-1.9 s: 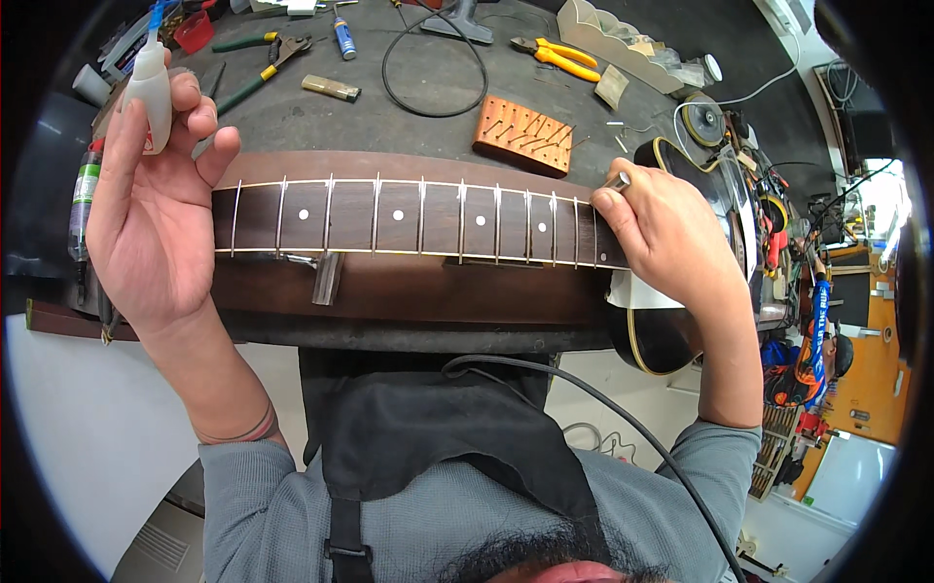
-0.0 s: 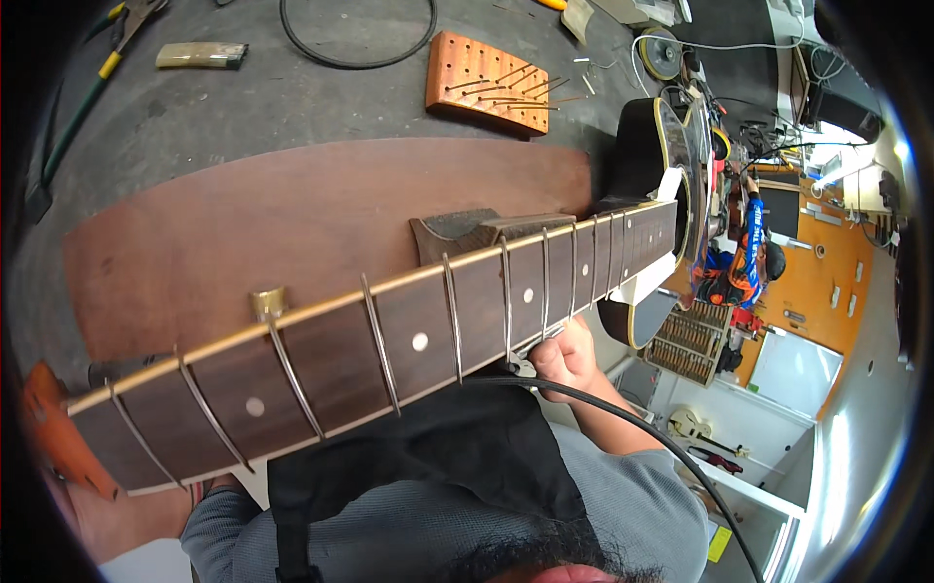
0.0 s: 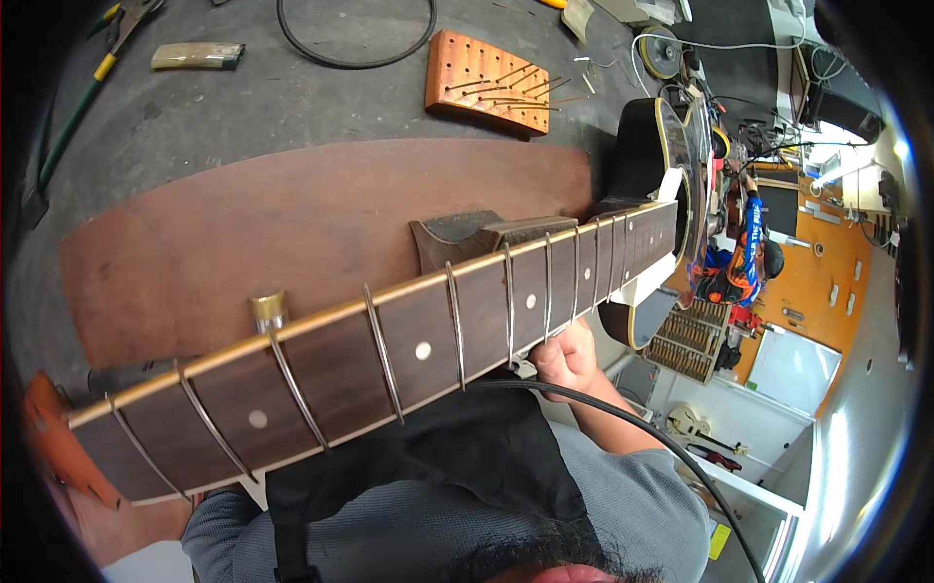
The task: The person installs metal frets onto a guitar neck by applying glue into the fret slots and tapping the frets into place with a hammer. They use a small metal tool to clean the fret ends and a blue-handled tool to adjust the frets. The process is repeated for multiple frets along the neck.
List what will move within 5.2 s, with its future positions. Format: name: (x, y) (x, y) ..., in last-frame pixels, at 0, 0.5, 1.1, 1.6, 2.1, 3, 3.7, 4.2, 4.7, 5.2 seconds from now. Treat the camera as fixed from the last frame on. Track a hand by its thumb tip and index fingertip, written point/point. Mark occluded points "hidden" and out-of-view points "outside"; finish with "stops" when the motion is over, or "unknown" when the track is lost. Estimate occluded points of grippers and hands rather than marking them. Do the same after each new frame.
white glue bottle with blue nozzle: hidden hidden hidden (570, 423) (555, 406) (567, 406) (568, 413) (581, 425) (579, 407) (578, 408)
short steel rod: (543, 340) (552, 326) (557, 326) (519, 339) (507, 347) stops
right hand: (526, 350)/(510, 343) (544, 327)/(519, 326) (542, 337)/(535, 333) (498, 354)/(512, 338) (481, 372)/(509, 343) stops

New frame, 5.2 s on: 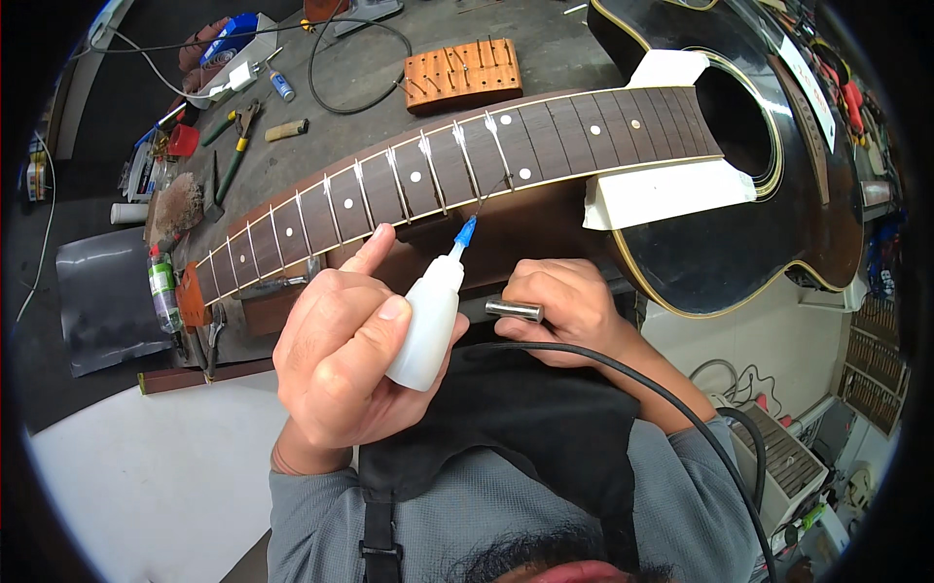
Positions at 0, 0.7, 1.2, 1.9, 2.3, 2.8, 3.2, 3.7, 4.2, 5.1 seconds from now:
white glue bottle with blue nozzle: (428, 319) (422, 336) (419, 315) (371, 343) (142, 198) (130, 268) (146, 270) (148, 265) (145, 265) (148, 234)
short steel rod: (514, 310) (514, 310) (517, 309) (528, 294) (600, 217) (591, 192) (608, 193) (612, 202) (607, 195) (602, 205)
black acoustic guitar: (515, 147) (515, 147) (515, 147) (515, 147) (515, 147) (489, 152) (491, 148) (492, 148) (496, 147) (515, 153)
left hand: (452, 318)/(413, 297) (447, 335)/(409, 312) (450, 317)/(402, 293) (418, 349)/(343, 315) (149, 215)/(148, 174) (142, 269)/(156, 243) (154, 274)/(166, 249) (153, 277)/(167, 251) (156, 277)/(168, 252) (144, 249)/(162, 225)
right hand: (489, 334)/(511, 302) (488, 333)/(514, 305) (489, 332)/(514, 304) (494, 321)/(512, 293) (583, 240)/(597, 210) (581, 209)/(595, 184) (589, 208)/(608, 189) (594, 218)/(609, 193) (594, 215)/(603, 182) (627, 235)/(606, 185)

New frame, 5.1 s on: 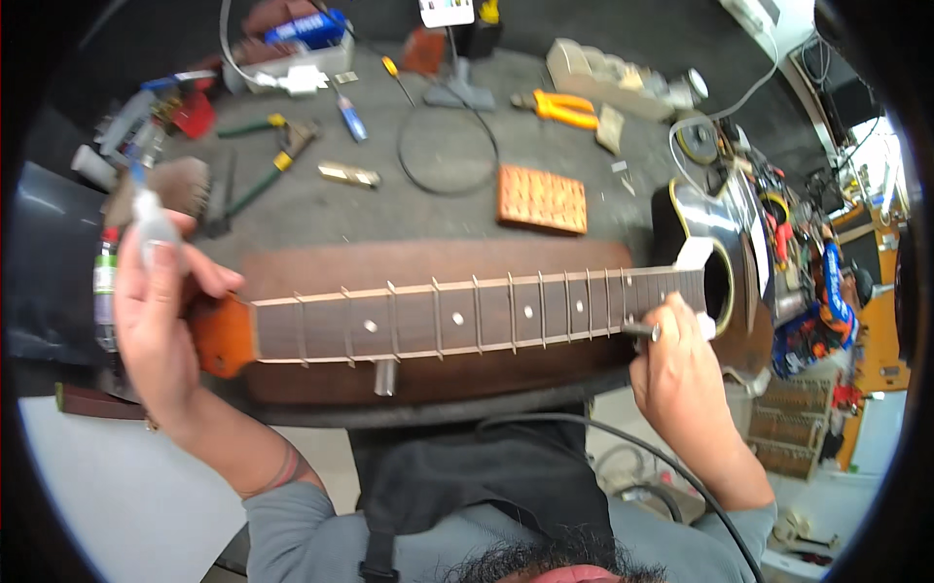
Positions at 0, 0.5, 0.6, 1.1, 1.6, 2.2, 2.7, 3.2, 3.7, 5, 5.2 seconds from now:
white glue bottle with blue nozzle: (153, 230) hidden hidden hidden (121, 302) (138, 276) (137, 274) (142, 274) stops
short steel rod: (639, 331) (637, 314) (634, 308) (632, 315) (629, 322) stops
black acoustic guitar: (628, 299) (619, 280) (618, 278) (724, 251) (611, 292) (638, 296) stops

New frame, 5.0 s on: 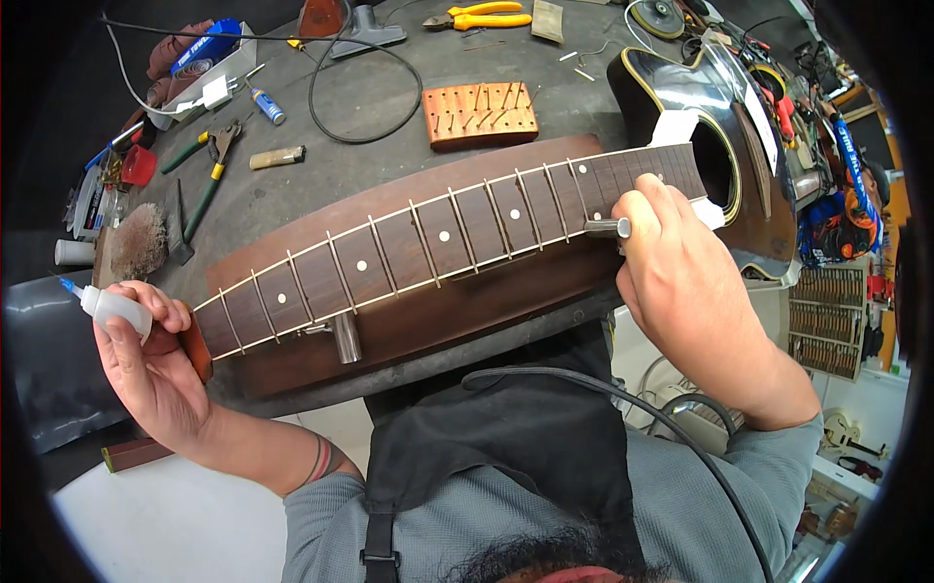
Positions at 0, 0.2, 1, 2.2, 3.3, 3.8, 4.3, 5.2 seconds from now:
white glue bottle with blue nozzle: (117, 309) (118, 312) (318, 284) (477, 291) (497, 312) (498, 303) (509, 328) (422, 206)
short steel rod: (607, 227) (606, 230) (484, 338) (503, 361) (501, 357) stops
left hand: (108, 321)/(129, 293) (109, 321)/(130, 293) (353, 308)/(300, 237) (506, 294)/(467, 264) (517, 313)/(492, 290) (516, 301)/(497, 282) (533, 330)/(504, 311) (396, 230)/(382, 198)
right hand: (633, 241)/(628, 221) (630, 241)/(628, 226) (484, 354)/(498, 328) (499, 374)/(517, 346) stops

